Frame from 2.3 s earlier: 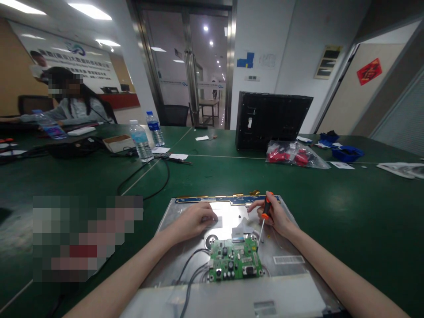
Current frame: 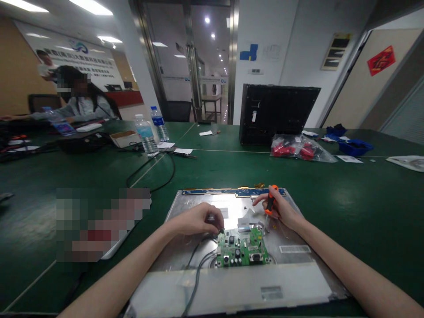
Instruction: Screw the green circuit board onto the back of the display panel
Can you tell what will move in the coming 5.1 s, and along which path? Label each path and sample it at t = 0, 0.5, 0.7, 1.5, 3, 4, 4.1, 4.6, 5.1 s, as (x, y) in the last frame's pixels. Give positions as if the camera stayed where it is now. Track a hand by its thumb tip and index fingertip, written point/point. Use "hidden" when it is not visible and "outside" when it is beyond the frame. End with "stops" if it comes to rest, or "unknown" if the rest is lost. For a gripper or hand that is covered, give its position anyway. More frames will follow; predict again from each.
orange and black screwdriver: (270, 205) (270, 200) (273, 200) (273, 200) (227, 193) (224, 196) stops
right hand: (267, 186)/(257, 207) (270, 182)/(259, 203) (272, 181)/(260, 201) (271, 181)/(260, 199) (222, 202)/(229, 172) (217, 208)/(224, 175) (218, 208)/(221, 177) stops

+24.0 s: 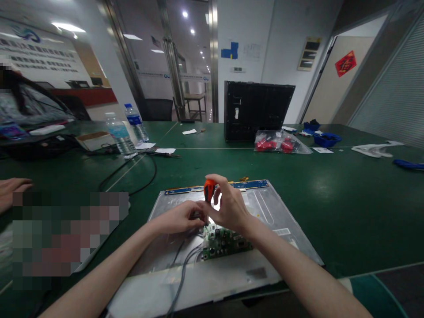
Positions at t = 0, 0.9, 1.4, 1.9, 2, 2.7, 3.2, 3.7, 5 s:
right hand: (201, 201)/(205, 180) (205, 199)/(201, 173) (201, 199)/(199, 172) (202, 200)/(205, 179) (205, 200)/(204, 177) (204, 200)/(204, 175) (203, 200)/(203, 172) (203, 201)/(203, 171) (201, 203)/(203, 178)

